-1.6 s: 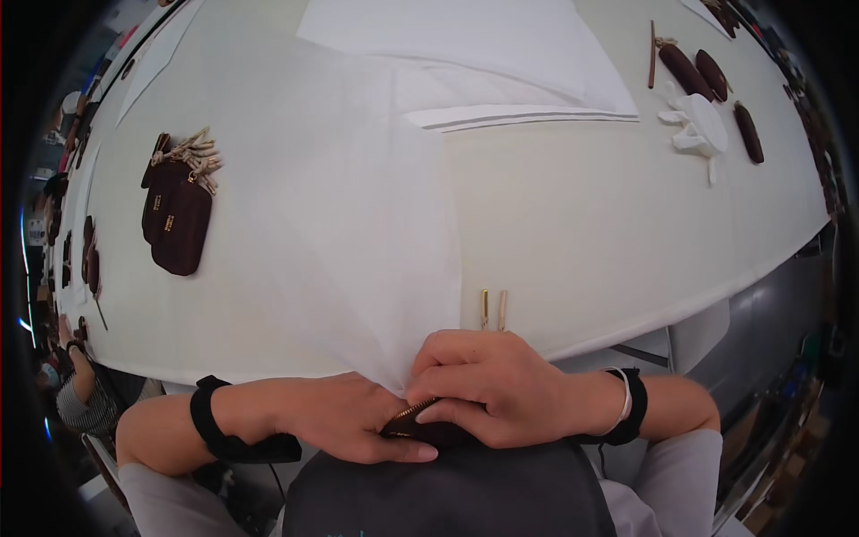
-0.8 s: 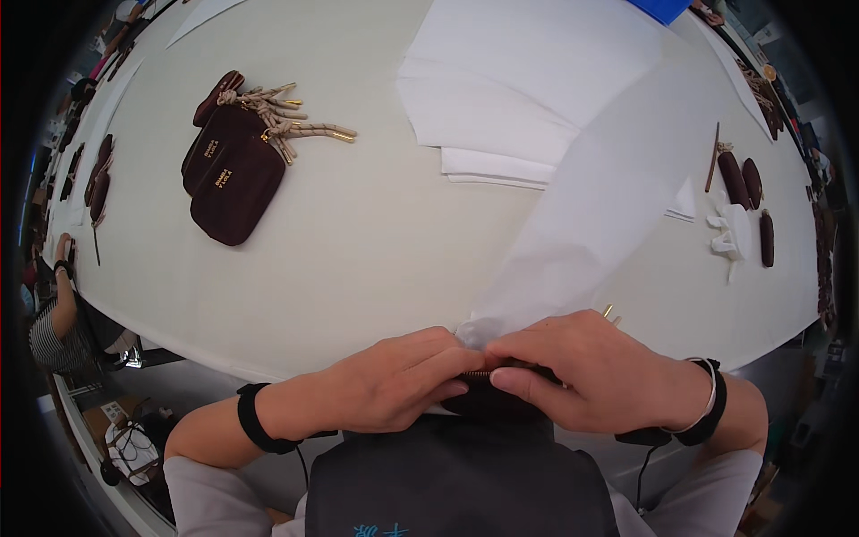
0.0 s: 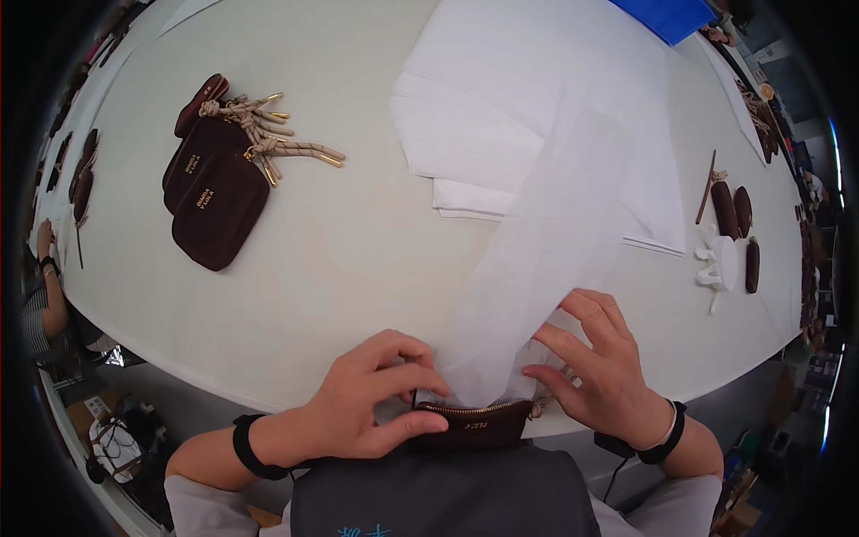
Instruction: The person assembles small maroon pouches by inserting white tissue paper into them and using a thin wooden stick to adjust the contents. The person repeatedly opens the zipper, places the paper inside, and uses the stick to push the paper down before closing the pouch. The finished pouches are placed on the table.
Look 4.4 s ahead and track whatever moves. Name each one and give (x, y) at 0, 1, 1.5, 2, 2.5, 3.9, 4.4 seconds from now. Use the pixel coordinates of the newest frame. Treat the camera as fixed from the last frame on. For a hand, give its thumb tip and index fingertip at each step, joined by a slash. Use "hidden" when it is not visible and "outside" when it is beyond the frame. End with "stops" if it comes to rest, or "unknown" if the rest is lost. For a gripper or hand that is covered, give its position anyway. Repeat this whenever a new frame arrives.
maroon zippered pouch: (472, 426) (462, 438) (470, 434) (456, 442) (454, 457) (455, 362) (465, 347)
white tissue paper sheet: (537, 255) (476, 325) (486, 327) (483, 358) (503, 396) (621, 306) (591, 315)
left hand: (440, 408)/(448, 386) (407, 421)/(441, 404) (433, 428)/(435, 405) (442, 428)/(444, 411) (453, 456)/(456, 439) (492, 405)/(461, 210) (504, 375)/(485, 222)
right hand: (532, 367)/(538, 322) (506, 440)/(490, 417) (512, 451)/(468, 405) (479, 489)/(475, 449) (464, 507)/(478, 469) (518, 434)/(449, 327) (534, 377)/(437, 315)

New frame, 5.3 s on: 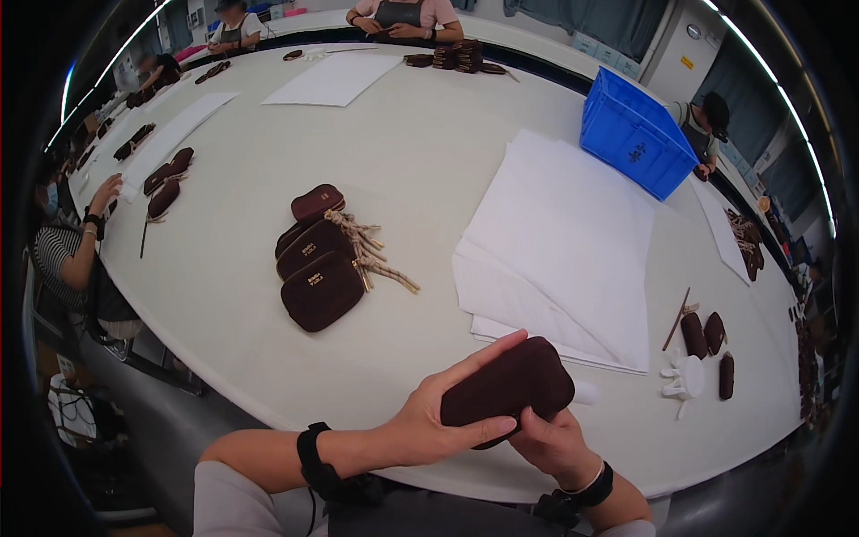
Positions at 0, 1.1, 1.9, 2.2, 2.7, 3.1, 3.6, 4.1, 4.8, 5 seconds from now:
maroon zippered pouch: (510, 389) (517, 419) (472, 426) (484, 417) (471, 431) (459, 444) (451, 461) stops
white tissue paper sheet: (582, 392) (568, 353) (496, 362) (507, 346) (496, 352) (506, 383) (512, 403) stops
thin wooden stick: (676, 320) (676, 320) (676, 320) (682, 316) (674, 311) (573, 412) (536, 448) (528, 445) (525, 470) (527, 472)
left hand: (517, 426)/(517, 331) (472, 429)/(485, 358) (452, 391)/(459, 382) (484, 409)/(504, 380) (471, 432)/(483, 412) (446, 431)/(463, 440) (460, 457)/(471, 452) (469, 451)/(476, 451) stops
right hand: (526, 410)/(504, 365) (520, 406)/(537, 421) (532, 431)/(527, 407) (668, 344)/(671, 332) (684, 347)/(685, 337) (626, 412)/(634, 412) (570, 435)/(580, 433) (548, 435)/(561, 431) (546, 463)/(560, 466) (549, 467)/(563, 471)

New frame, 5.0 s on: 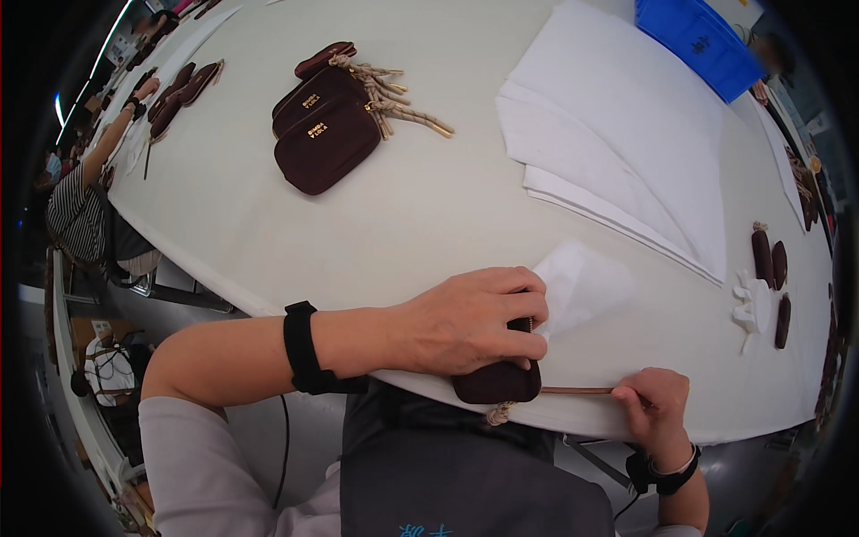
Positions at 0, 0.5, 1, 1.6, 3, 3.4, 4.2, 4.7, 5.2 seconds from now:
maroon zippered pouch: (498, 373) (533, 359) (510, 397) (514, 395) (514, 385) (509, 388) (504, 380) (488, 378) (513, 395)
white tissue paper sheet: (580, 291) (545, 256) (464, 343) (509, 358) (486, 384) (488, 389) (470, 365) (466, 373) (512, 405)
thin wooden stick: (582, 391) (684, 269) stops
left hand: (520, 353)/(530, 352) (515, 361)/(520, 330) (441, 392)/(446, 396) (455, 380)/(475, 372) (443, 391)/(461, 385) (441, 393)/(453, 390) (449, 389)/(465, 401) (437, 372)/(457, 362) (442, 365)/(473, 358)
right hand: (610, 388)/(624, 395) (632, 355)/(641, 311) (565, 415)/(568, 390) (577, 417)/(578, 395) (509, 421)/(503, 403) (502, 434)/(498, 384) (475, 418)/(504, 407) (480, 409)/(490, 396) (561, 440)/(563, 429)

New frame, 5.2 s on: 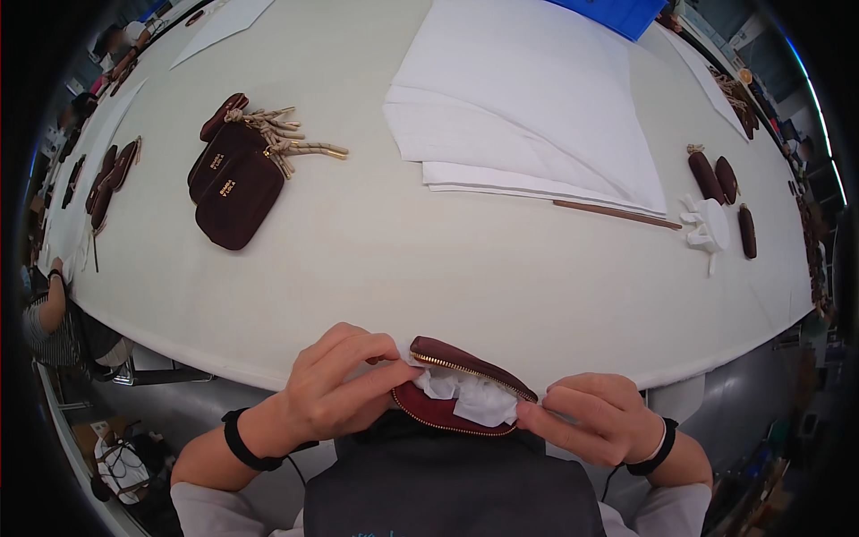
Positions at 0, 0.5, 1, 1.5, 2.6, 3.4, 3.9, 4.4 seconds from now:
maroon zippered pouch: (464, 387) (460, 387) (483, 354) (487, 304) (405, 314) (417, 306) stops
white tissue paper sheet: (467, 396) (460, 392) (472, 357) hidden hidden hidden hidden hidden
thin wooden stick: (617, 213) (617, 213) (617, 213) (617, 213) (606, 219) (514, 347) (529, 365) (547, 359)
left hand: (392, 375)/(413, 362) (398, 371)/(410, 351) (415, 357)/(408, 339) (446, 289)/(438, 288) (434, 321)/(440, 220) (440, 354)/(429, 253) (476, 373)/(480, 301) (475, 368)/(484, 298)
right hand: (530, 417)/(524, 407) (527, 423)/(500, 412) (529, 394)/(513, 371) (538, 300)/(531, 282) (648, 247)/(652, 223) (579, 372)/(561, 352) (577, 383)/(545, 357) (600, 361)/(569, 345)

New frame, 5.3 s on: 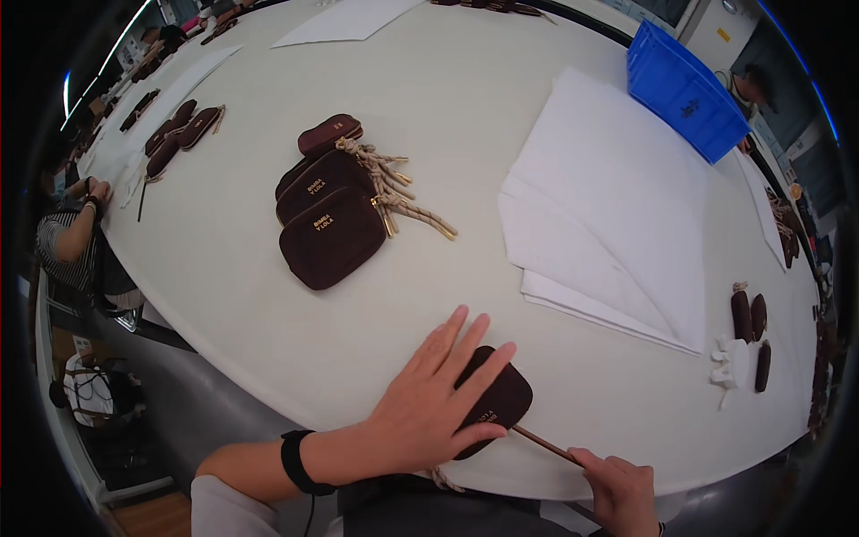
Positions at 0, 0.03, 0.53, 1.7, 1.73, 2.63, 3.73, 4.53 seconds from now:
maroon zippered pouch: (490, 399) (487, 400) (502, 438) (519, 444) (517, 441) (497, 444) (496, 440) (512, 419)
white tissue paper sheet: hidden hidden (569, 427) (576, 408) (575, 406) (547, 403) hidden hidden
thin wooden stick: (550, 447) (551, 447) (565, 463) (582, 457) (585, 454) (578, 449) (571, 462) (557, 453)
left hand: (503, 441)/(522, 366) (498, 434)/(511, 355) (506, 467)/(515, 362) (527, 443)/(539, 365) (525, 440)/(536, 362) (515, 429)/(520, 379) (528, 458)/(536, 369) (517, 447)/(526, 339)
right hand: (591, 471)/(572, 449) (596, 471)/(578, 450) (578, 467)/(566, 454) (596, 465)/(587, 449) (602, 464)/(592, 448) (597, 461)/(589, 442) (599, 473)/(589, 457) (581, 465)/(565, 447)

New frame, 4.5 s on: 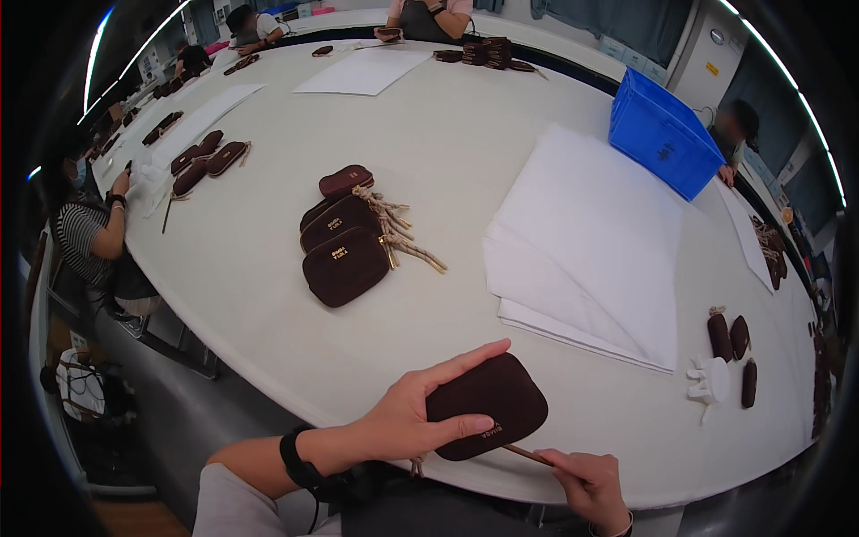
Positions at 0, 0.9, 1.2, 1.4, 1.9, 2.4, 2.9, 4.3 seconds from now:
maroon zippered pouch: (487, 407) (514, 397) (505, 408) (485, 421) (463, 419) (479, 432) (494, 422) (433, 436)
white tissue paper sheet: hidden hidden hidden hidden hidden (546, 429) (528, 428) (468, 418)
thin wooden stick: (534, 456) (542, 449) (564, 442) (572, 438) (646, 384) (691, 362) (691, 362) (515, 457)
left hand: (491, 430)/(499, 345) (519, 441)/(532, 378) (501, 440)/(520, 401) (477, 438)/(511, 390) (457, 417)/(492, 394) (485, 433)/(522, 399) (496, 455)/(522, 399) (436, 426)/(448, 407)
right hand: (557, 468)/(541, 450) (544, 460)/(535, 442) (558, 448)/(555, 437) (574, 447)/(575, 433) (656, 431)/(664, 410) (511, 440)/(520, 393) (534, 439)/(544, 406) (554, 475)/(547, 461)

